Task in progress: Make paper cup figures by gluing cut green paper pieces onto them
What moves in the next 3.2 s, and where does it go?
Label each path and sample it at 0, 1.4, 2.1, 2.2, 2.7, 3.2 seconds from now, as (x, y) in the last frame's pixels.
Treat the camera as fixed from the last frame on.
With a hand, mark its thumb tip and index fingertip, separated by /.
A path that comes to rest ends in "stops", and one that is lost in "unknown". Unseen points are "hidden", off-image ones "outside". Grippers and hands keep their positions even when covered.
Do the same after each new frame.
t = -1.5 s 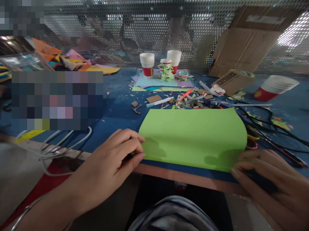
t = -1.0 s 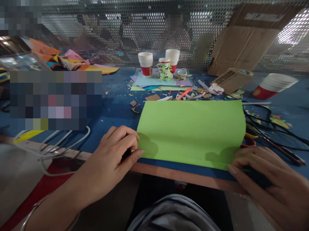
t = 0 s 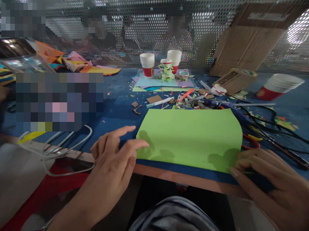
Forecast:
left hand: (133, 154)/(145, 145) (157, 163)/(185, 165) (174, 174)/(185, 171) (174, 177)/(186, 172) (176, 176)/(184, 169) (180, 185)/(185, 171)
right hand: (232, 173)/(236, 170) (237, 180)/(207, 167) (239, 183)/(209, 170) (247, 184)/(215, 169) (274, 193)/(242, 171) (279, 195)/(257, 167)

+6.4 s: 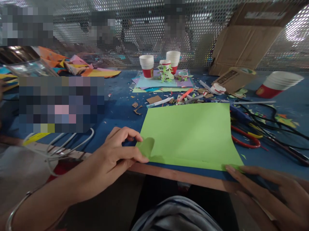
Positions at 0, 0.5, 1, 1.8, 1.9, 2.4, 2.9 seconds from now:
left hand: (132, 154)/(145, 162) (127, 177)/(149, 163) (129, 182)/(167, 162) (135, 179)/(173, 160) (136, 179)/(179, 161) (150, 170)/(192, 161) (133, 175)/(175, 159)

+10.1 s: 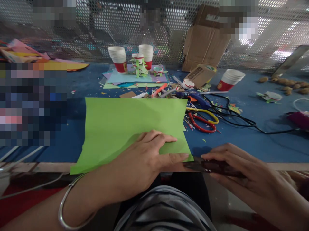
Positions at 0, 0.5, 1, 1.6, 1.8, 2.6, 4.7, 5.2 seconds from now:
green paper sheet: (134, 132) (136, 133) (136, 133) (137, 132) (137, 132) (136, 132) (153, 128) (165, 127)
small dark-handled snips: (211, 166) (207, 166) (207, 169) (200, 171) (200, 171) (199, 171) (206, 163) (221, 168)
left hand: (163, 162)/(189, 158) (166, 162)/(189, 157) (162, 161)/(187, 149) (164, 162)/(186, 147) (163, 161)/(185, 147) (161, 161)/(175, 153) (165, 157)/(163, 161) (172, 152)/(182, 153)
right hand: (211, 172)/(202, 159) (205, 170)/(196, 158) (203, 173)/(199, 164) (199, 174)/(197, 171) (198, 173)/(194, 172) (203, 180)/(192, 167) (218, 175)/(203, 167) (232, 178)/(218, 166)

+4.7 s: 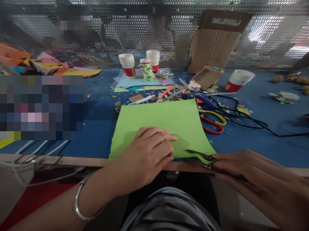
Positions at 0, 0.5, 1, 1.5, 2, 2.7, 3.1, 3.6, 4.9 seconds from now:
green paper sheet: (160, 128) (172, 127) stops
small dark-handled snips: (213, 163) (229, 170) (229, 169) (227, 166) (226, 166) (232, 167) (236, 167) (231, 169) hidden
left hand: (172, 155)/(170, 160) (179, 151)/(189, 153) (178, 152)/(186, 158) (177, 153)/(186, 157) (178, 154)/(188, 155) (175, 153)/(191, 153) (192, 152)/(193, 153) (193, 150)/(190, 153) (193, 150)/(189, 153)
right hand: (226, 176)/(210, 167) (241, 180)/(227, 168) (239, 174)/(228, 170) (237, 175)/(227, 168) (237, 173)/(231, 171) unknown

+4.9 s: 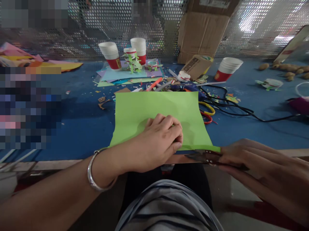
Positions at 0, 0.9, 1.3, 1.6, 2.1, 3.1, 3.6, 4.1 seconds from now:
small dark-handled snips: hidden (210, 159) (211, 159) (209, 158) (212, 160) (216, 162) stops
left hand: (181, 143)/(177, 146) (177, 146)/(182, 141) (172, 150)/(180, 142) (175, 150)/(180, 141) (175, 151)/(178, 145) (183, 152)/(183, 148) (180, 158)/(197, 151) (174, 155)/(196, 151)

